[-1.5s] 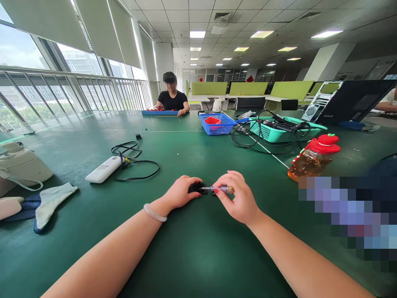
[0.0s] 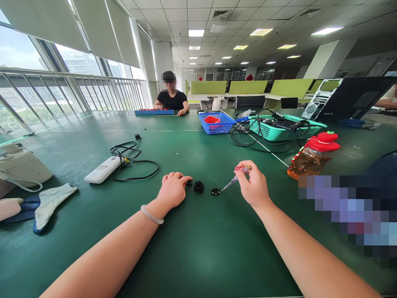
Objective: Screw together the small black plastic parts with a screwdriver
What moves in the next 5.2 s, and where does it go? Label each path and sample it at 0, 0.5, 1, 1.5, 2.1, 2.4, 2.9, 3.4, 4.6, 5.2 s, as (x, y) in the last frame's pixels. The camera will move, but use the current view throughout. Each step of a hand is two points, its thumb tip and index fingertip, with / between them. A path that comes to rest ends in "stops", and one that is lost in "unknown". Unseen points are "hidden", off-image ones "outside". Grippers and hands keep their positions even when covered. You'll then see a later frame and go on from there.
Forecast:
clear-handled screwdriver: (236, 179) (232, 179) (228, 180) stops
black plastic housing block: (198, 187) (198, 187) hidden hidden (199, 201) (153, 203) (105, 196) (99, 204) (98, 208) (101, 204)
flat black plastic cover: (189, 183) hidden hidden hidden hidden hidden hidden (86, 208) (78, 206) (95, 204)
left hand: (184, 183)/(191, 179) (193, 183)/(194, 179) (211, 202)/(211, 184) (213, 203)/(214, 190) (201, 205)/(204, 202) (153, 206)/(157, 201) (107, 197)/(109, 191) (91, 196)/(98, 193) (77, 209)/(81, 193) (100, 205)/(101, 190)
right hand: (237, 168)/(237, 170) (233, 169)/(233, 172) (229, 171)/(229, 174) (228, 172)/(228, 173) (227, 176)/(224, 175) stops

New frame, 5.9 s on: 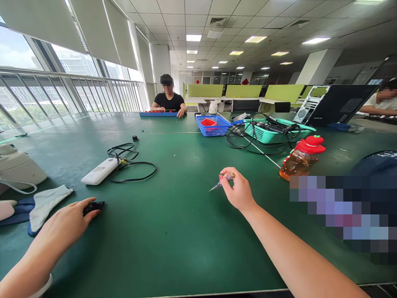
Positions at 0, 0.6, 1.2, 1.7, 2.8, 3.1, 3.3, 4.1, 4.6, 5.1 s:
clear-handled screwdriver: (221, 183) (221, 183) (218, 187) (212, 191) (218, 181) (220, 179) stops
black plastic housing block: (97, 208) (199, 188) (197, 188) (197, 187) (196, 187) (196, 187) stops
left hand: (99, 206)/(95, 199) (195, 188)/(205, 181) (198, 193)/(200, 179) (199, 193)/(201, 183) (198, 193)/(201, 183) (198, 193)/(201, 184) (198, 193)/(201, 183) (200, 195)/(203, 186) stops
right hand: (221, 176)/(221, 175) (221, 177)/(220, 176) (217, 185)/(215, 182) (211, 192)/(208, 189) (218, 177)/(219, 180) (224, 169)/(226, 173) (224, 168)/(226, 172) (226, 168)/(228, 172) (221, 170)/(223, 174) (225, 168)/(227, 173)

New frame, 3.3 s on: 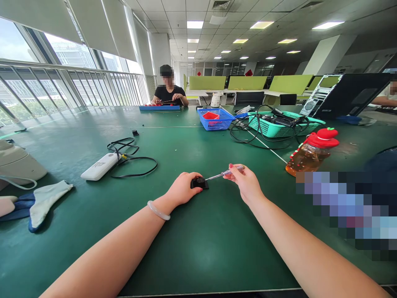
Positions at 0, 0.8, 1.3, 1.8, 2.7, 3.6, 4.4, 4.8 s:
clear-handled screwdriver: (223, 174) (225, 175) (223, 175) (225, 174) (228, 170) (222, 177) (218, 186) (214, 189)
right hand: (228, 163)/(230, 167) (230, 163)/(232, 167) (224, 165)/(227, 169) (229, 163)/(231, 168) (234, 161)/(236, 166) (221, 171)/(222, 176) (215, 184)/(214, 186) (210, 189)/(209, 191)

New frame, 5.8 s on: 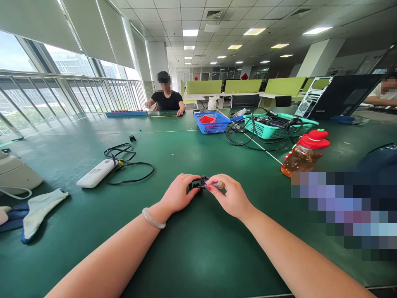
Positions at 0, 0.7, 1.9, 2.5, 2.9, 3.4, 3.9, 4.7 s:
clear-handled screwdriver: (212, 185) (222, 172) (223, 180) (223, 183) (218, 190) (224, 184) (225, 183) (222, 186)
black plastic housing block: (198, 184) (196, 189) hidden (197, 194) (198, 194) (200, 197) (199, 192) hidden
flat black plastic cover: (189, 188) hidden (172, 190) (172, 190) (172, 190) (172, 190) (174, 195) hidden
small black insert with metal contacts: (205, 179) (205, 179) (204, 192) (204, 192) (203, 193) (204, 195) hidden hidden
left hand: (198, 188)/(201, 178) (198, 187)/(198, 181) (205, 199)/(201, 188) (206, 202)/(202, 190) (205, 201)/(203, 190) (204, 200)/(207, 191) (204, 199)/(209, 194) (123, 208)/(129, 203)
right hand: (210, 184)/(208, 185) (222, 169)/(222, 171) (225, 172)/(225, 177) (222, 175)/(222, 181) (215, 184)/(216, 189) (225, 174)/(225, 180) (226, 173)/(226, 179) (222, 175)/(223, 182)

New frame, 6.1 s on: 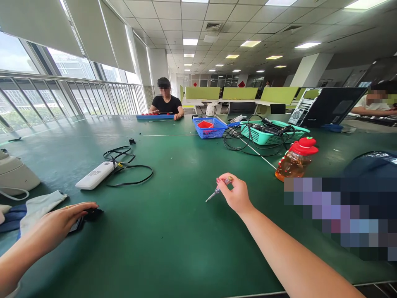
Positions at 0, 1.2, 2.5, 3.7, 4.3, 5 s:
clear-handled screwdriver: (218, 190) (218, 189) (218, 189) (218, 189) (205, 197) (206, 193)
black plastic housing block: (93, 214) (93, 217) hidden (194, 193) (192, 193) (191, 187)
flat black plastic cover: (76, 226) (87, 208) hidden hidden hidden hidden
left hand: (82, 209)/(96, 206) (79, 212)/(91, 199) unknown
right hand: (218, 179)/(219, 186) (218, 179)/(219, 186) (218, 179)/(219, 186) (218, 179)/(218, 185) (203, 199)/(198, 196) (203, 195)/(200, 192)

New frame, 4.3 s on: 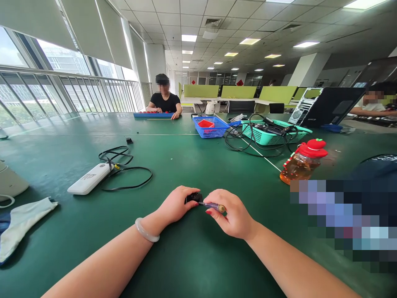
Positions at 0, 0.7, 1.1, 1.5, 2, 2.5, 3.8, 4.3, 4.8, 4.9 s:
clear-handled screwdriver: (212, 206) (212, 200) (212, 200) (210, 203) (199, 218) (212, 199) (212, 201) (213, 195) (215, 189) (214, 188)
left hand: (198, 203)/(200, 192) (193, 195)/(196, 184) stops
right hand: (209, 209)/(204, 205) (208, 203)/(205, 200) (209, 202)/(205, 198) (207, 205)/(204, 205) (200, 225)/(195, 229) (208, 200)/(204, 203) (208, 203)/(206, 205) (212, 197)/(208, 199) (213, 191)/(209, 191) (214, 190)/(209, 189)

